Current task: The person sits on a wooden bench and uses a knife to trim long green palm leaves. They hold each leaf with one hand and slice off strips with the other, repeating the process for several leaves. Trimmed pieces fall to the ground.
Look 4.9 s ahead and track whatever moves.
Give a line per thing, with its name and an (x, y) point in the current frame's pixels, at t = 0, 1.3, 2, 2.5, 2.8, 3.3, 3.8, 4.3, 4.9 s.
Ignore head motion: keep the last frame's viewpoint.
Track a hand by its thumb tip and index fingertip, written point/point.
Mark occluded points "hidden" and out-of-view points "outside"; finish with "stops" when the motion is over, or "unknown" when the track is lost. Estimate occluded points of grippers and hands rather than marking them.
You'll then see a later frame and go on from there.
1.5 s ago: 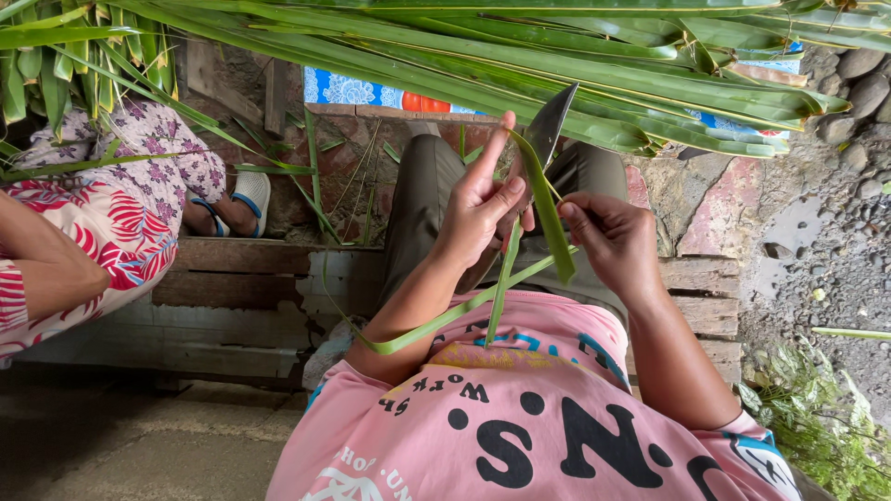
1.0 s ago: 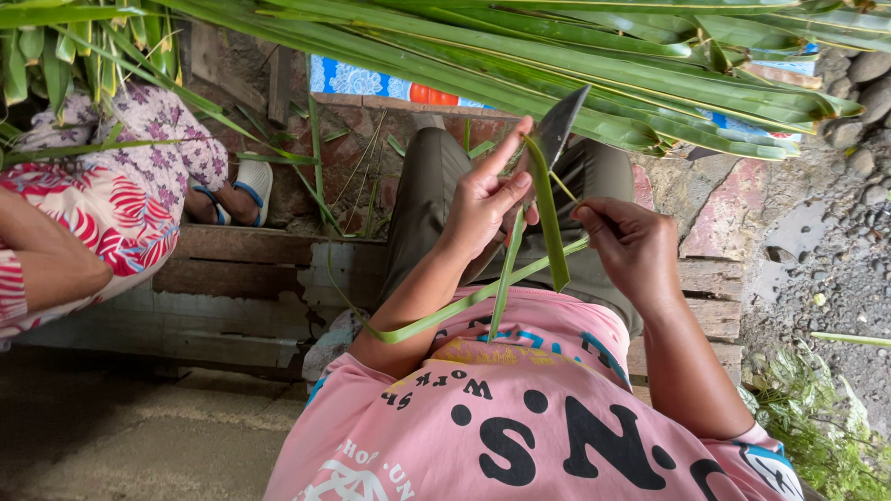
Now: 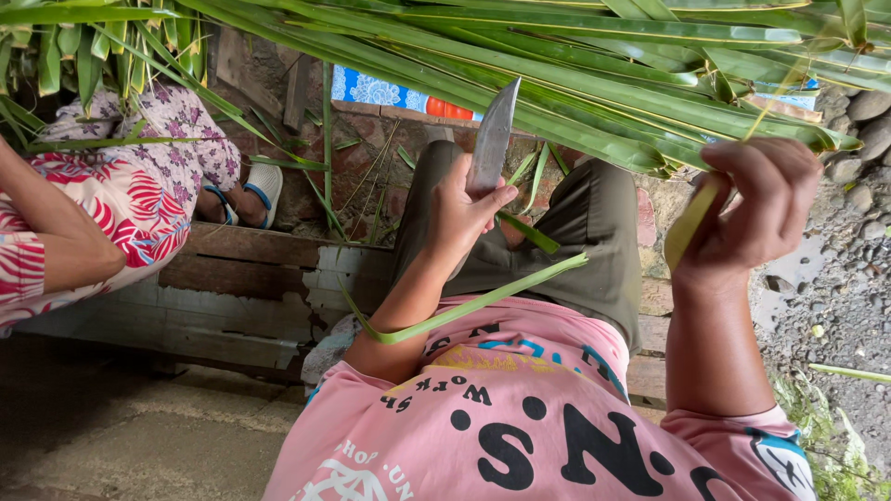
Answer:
knife: (487, 160) (381, 161) (280, 236) (336, 164) (336, 126) (397, 199) (464, 203) (501, 178) (494, 181)
thin palm leaf midrib: (780, 90) (419, 156) (313, 229) (304, 229) hidden hidden hidden hidden hidden
long green leaf strip: (471, 305) (500, 208) hidden hidden hidden hidden hidden hidden hidden
long green palm leaf: hidden hidden hidden hidden hidden hidden hidden (445, 89) (469, 127)
left hand: (513, 190)/(491, 187) (400, 180)/(379, 184) (296, 257)/(286, 258) (360, 189)/(331, 170) (358, 143)/(345, 148) (405, 216)/(392, 213) (471, 218)/(452, 225) (501, 195)/(495, 207) (494, 198)/(486, 212)
right hand: (715, 182)/(714, 151) (632, 216)/(616, 203) (555, 226)/(548, 202) (565, 245)/(559, 219) (565, 244)/(558, 219) (624, 144)/(626, 117) (593, 135)/(598, 128) (611, 150)/(612, 138) (673, 239)/(673, 258)

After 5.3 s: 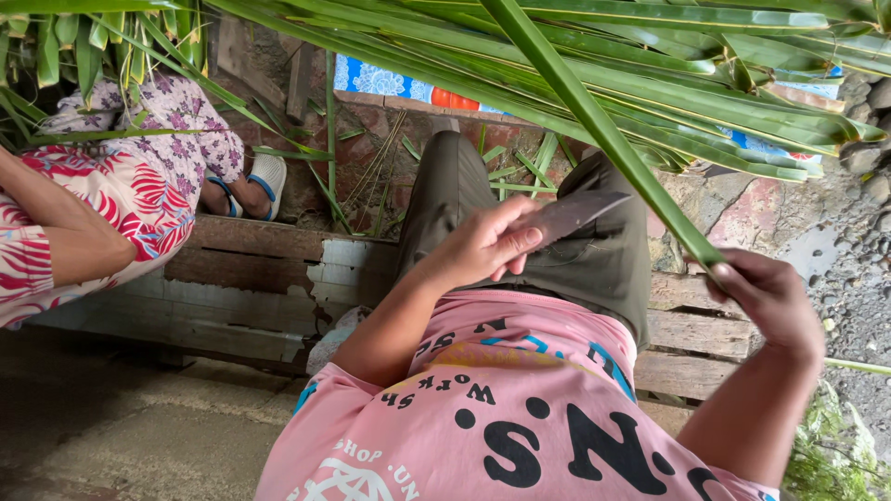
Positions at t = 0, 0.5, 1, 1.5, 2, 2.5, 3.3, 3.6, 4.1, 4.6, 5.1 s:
knife: (546, 225) (571, 239) (569, 240) (564, 241) (555, 235) (559, 228) (561, 229) (570, 204) (556, 172) (571, 197) (560, 182)
long green palm leaf: (585, 109) (533, 92) (557, 102) (576, 106) (545, 102) (515, 106) (532, 101) (532, 95) (528, 99) (547, 114) (550, 120)
left hand: (537, 237)/(548, 217) (566, 246)/(576, 189) (554, 248)/(574, 199) (549, 249)/(574, 203) (543, 244)/(567, 200) (543, 237)/(560, 223) (543, 242)/(565, 204) (542, 225)/(559, 190) (533, 201)/(534, 150) (555, 222)/(558, 167) (549, 209)/(551, 158)
right hand: (714, 272)/(693, 256) (587, 202)/(587, 201) (576, 212)/(579, 215) (577, 216)/(575, 216) (575, 214)/(573, 225) (557, 222)/(556, 229) (564, 226)/(564, 234) (572, 229)/(571, 242) (584, 240)/(573, 230) (583, 212)/(581, 214) (595, 241)/(588, 236)

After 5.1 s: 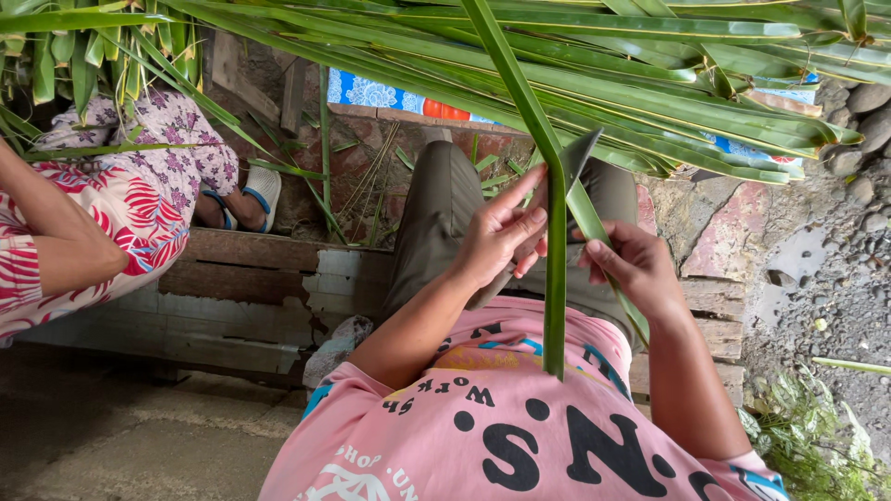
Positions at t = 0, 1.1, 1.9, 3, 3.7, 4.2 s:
knife: (551, 188) (564, 205) (538, 188) (532, 177) (540, 191) (508, 160)
long green palm leaf: (540, 128) (557, 150) (530, 153) (523, 152) (538, 176) (516, 160)
left hand: (542, 215)/(542, 165) (558, 229)/(560, 178) (532, 213)/(526, 160) (520, 209)/(514, 156) (531, 222)/(527, 166) (500, 191)/(490, 138)
right hand: (587, 244)/(581, 240) (586, 218)/(579, 214) (600, 253)/(596, 254) (598, 265)/(595, 267) (550, 210)/(550, 211) (570, 245)/(569, 239)

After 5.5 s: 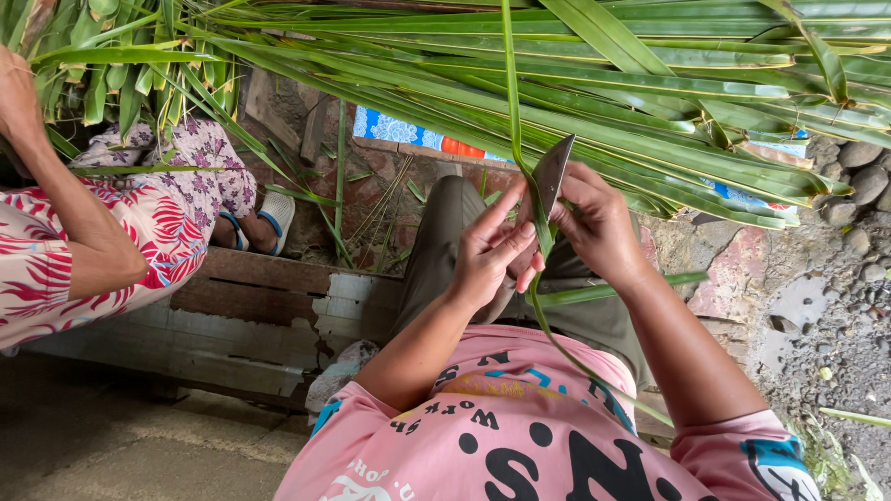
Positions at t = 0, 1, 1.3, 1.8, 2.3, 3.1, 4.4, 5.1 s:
knife: (536, 199) (531, 186) (525, 182) (515, 184) (511, 186) (584, 248) (556, 229) (559, 235)
long green palm leaf: (533, 192) (556, 196) (580, 213) (677, 245) (672, 219) (662, 173) hidden hidden
left hand: (531, 230)/(521, 177) (527, 208)/(519, 163) (523, 205)/(515, 163) (517, 197)/(506, 162) (513, 203)/(500, 164) (579, 268)/(582, 216) (551, 243)/(544, 187) (552, 249)/(557, 192)
right hand: (536, 204)/(533, 192) (619, 270)/(618, 298) (681, 300)/(682, 336) (842, 330)/(823, 363) unknown

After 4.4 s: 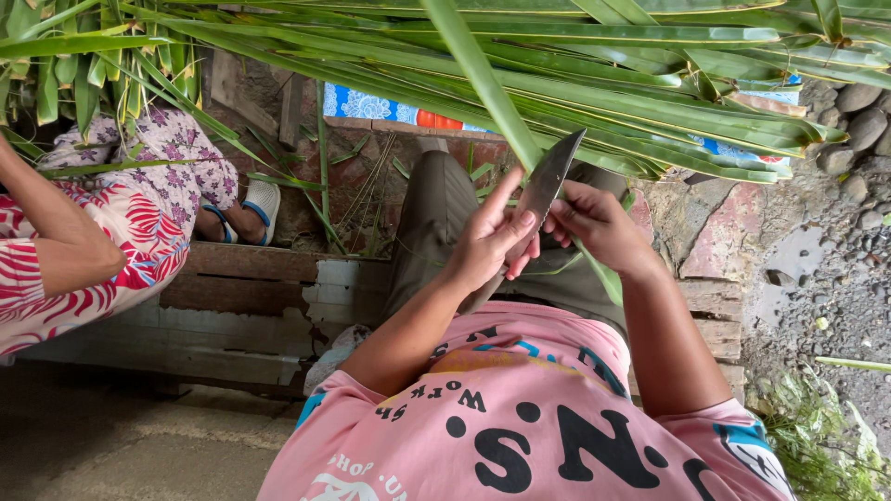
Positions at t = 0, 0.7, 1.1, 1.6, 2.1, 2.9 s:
knife: (535, 200) (538, 207) (547, 221) (546, 223) (546, 218) (553, 226)
long green palm leaf: (494, 97) (509, 98) (505, 99) (468, 100) (456, 100) (420, 97)
left hand: (529, 216)/(519, 157) (531, 222)/(534, 161) (537, 237)/(545, 176) (539, 237)/(546, 182) (539, 230)/(550, 184) (545, 235)/(557, 189)
right hand: (551, 204)/(542, 214) (563, 206)/(558, 213) (562, 202)/(559, 208) (585, 209)/(586, 219) (582, 204)/(583, 223) (595, 205)/(591, 220)

